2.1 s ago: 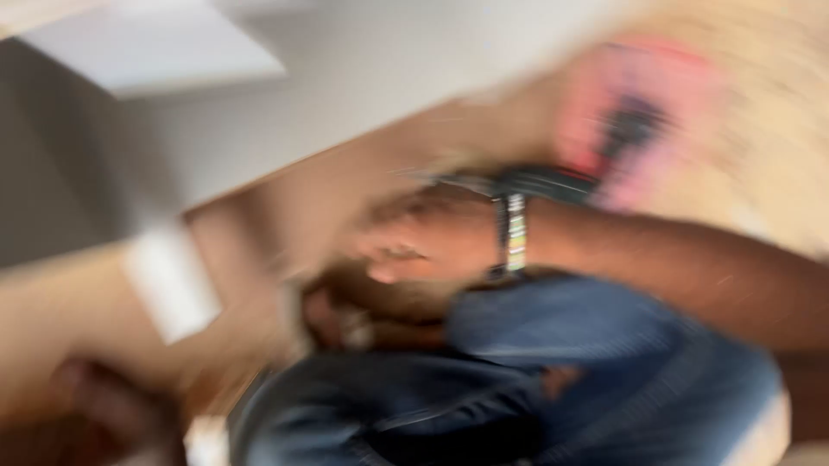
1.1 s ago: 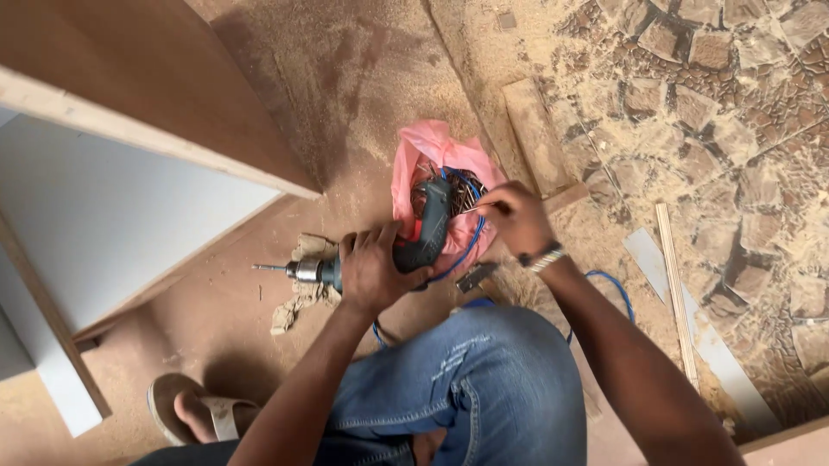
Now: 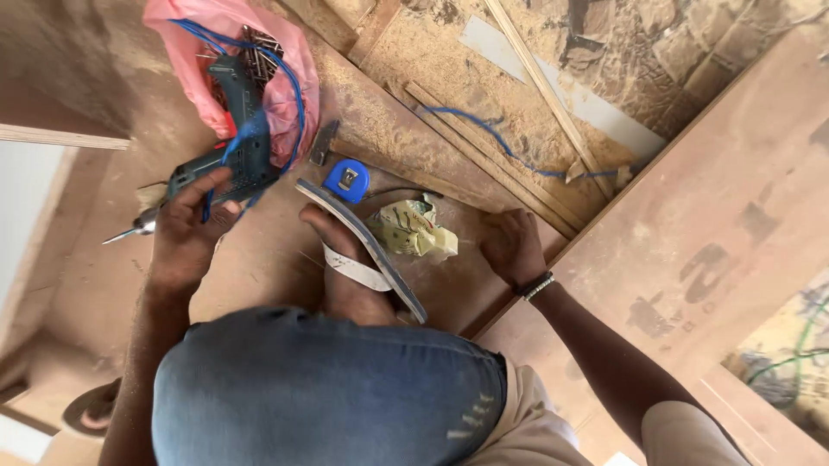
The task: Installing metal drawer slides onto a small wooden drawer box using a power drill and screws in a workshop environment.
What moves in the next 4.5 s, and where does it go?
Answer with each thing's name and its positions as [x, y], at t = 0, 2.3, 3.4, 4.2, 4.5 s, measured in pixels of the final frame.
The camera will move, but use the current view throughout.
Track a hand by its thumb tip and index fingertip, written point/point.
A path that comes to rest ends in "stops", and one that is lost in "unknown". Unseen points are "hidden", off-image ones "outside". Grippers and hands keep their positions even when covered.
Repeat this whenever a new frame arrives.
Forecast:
teal corded power drill: [227, 168] [147, 247] [147, 247] [223, 167] [205, 181]
left hand: [247, 215]/[240, 184] [362, 223]/[359, 166] [48, 411]/[35, 348] [22, 260]/[27, 255] [24, 258]/[38, 253]
right hand: [480, 243]/[487, 218] [446, 239]/[445, 229] [142, 204]/[108, 189] [252, 199]/[191, 145] [230, 202]/[174, 154]

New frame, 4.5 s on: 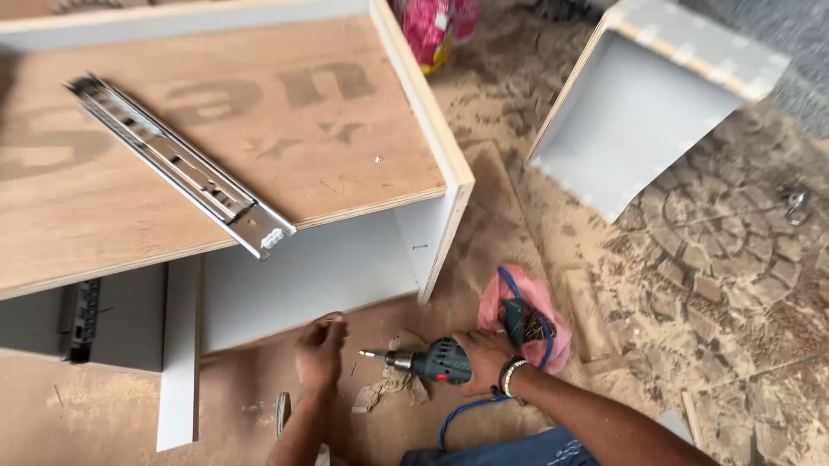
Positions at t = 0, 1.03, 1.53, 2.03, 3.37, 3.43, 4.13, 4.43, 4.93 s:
teal corded power drill: [453, 362] [439, 419] [436, 440] [430, 416] hidden hidden [327, 300] [318, 303] [308, 307]
small metal screw: hidden [293, 326] [297, 344] [276, 323] [256, 292] [247, 294] [126, 322] [115, 322] [113, 328]
left hand: [342, 320]/[345, 321] [258, 323]/[280, 311] [272, 339]/[295, 331] [248, 322]/[266, 310] [256, 294]/[268, 287] [252, 296]/[263, 289] [154, 316]/[128, 309] [148, 316]/[104, 319] [142, 324]/[101, 327]
right hand: [465, 392]/[457, 336] [462, 430]/[420, 412] [467, 450]/[414, 435] [495, 409]/[404, 398] unknown

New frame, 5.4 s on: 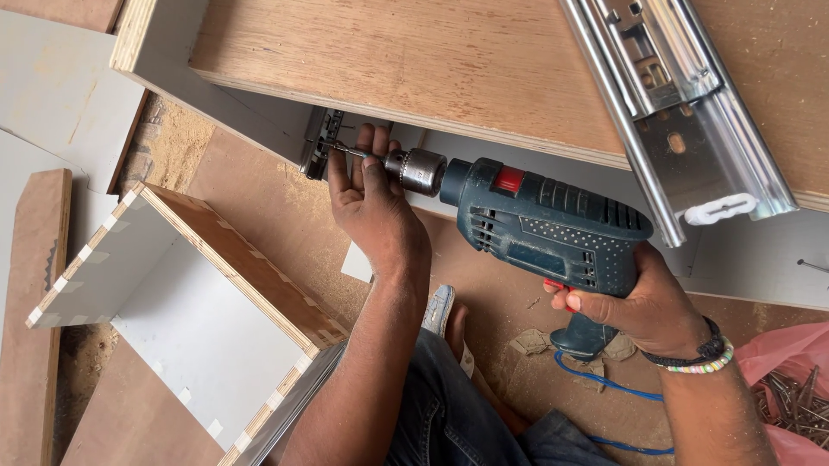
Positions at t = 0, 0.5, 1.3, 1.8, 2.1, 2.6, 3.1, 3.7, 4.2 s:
teal corded power drill: [541, 229] [539, 228] [544, 224] [549, 232] [557, 226] [559, 227] [559, 225] [555, 225] [545, 223]
small metal screw: [337, 146] [338, 146] [337, 144] [352, 151] stops
left hand: [365, 161]/[329, 137] [366, 162]/[329, 139] [368, 169]/[333, 144] [298, 113]/[298, 94] [313, 123]/[314, 114] [312, 135]/[315, 124] [312, 134]/[316, 128] stops
right hand: [569, 301]/[560, 260] [567, 300]/[558, 261] [572, 301]/[560, 251] [569, 302]/[559, 261] [566, 289]/[571, 257] [569, 294]/[575, 261] [568, 293]/[575, 261] [563, 298]/[576, 248] [556, 292]/[570, 238]

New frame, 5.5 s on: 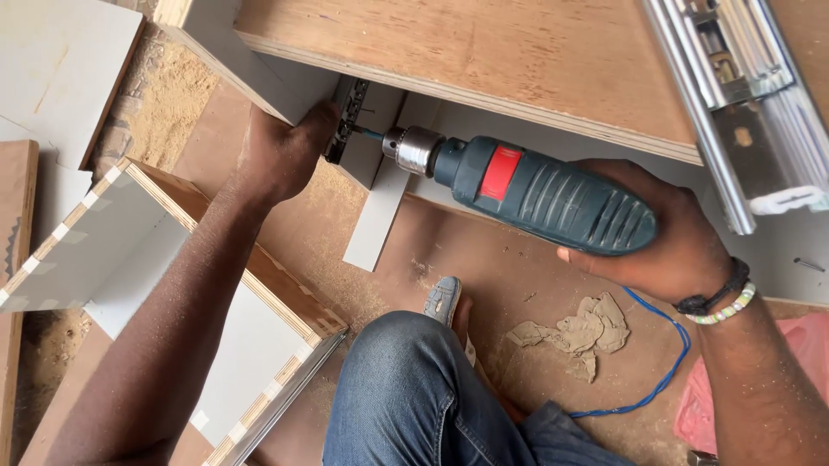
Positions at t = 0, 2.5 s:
teal corded power drill: [541, 197] [643, 359]
left hand: [327, 105]/[334, 110] [416, 82]/[364, 46]
right hand: [563, 259]/[575, 178] [653, 426]/[660, 379]

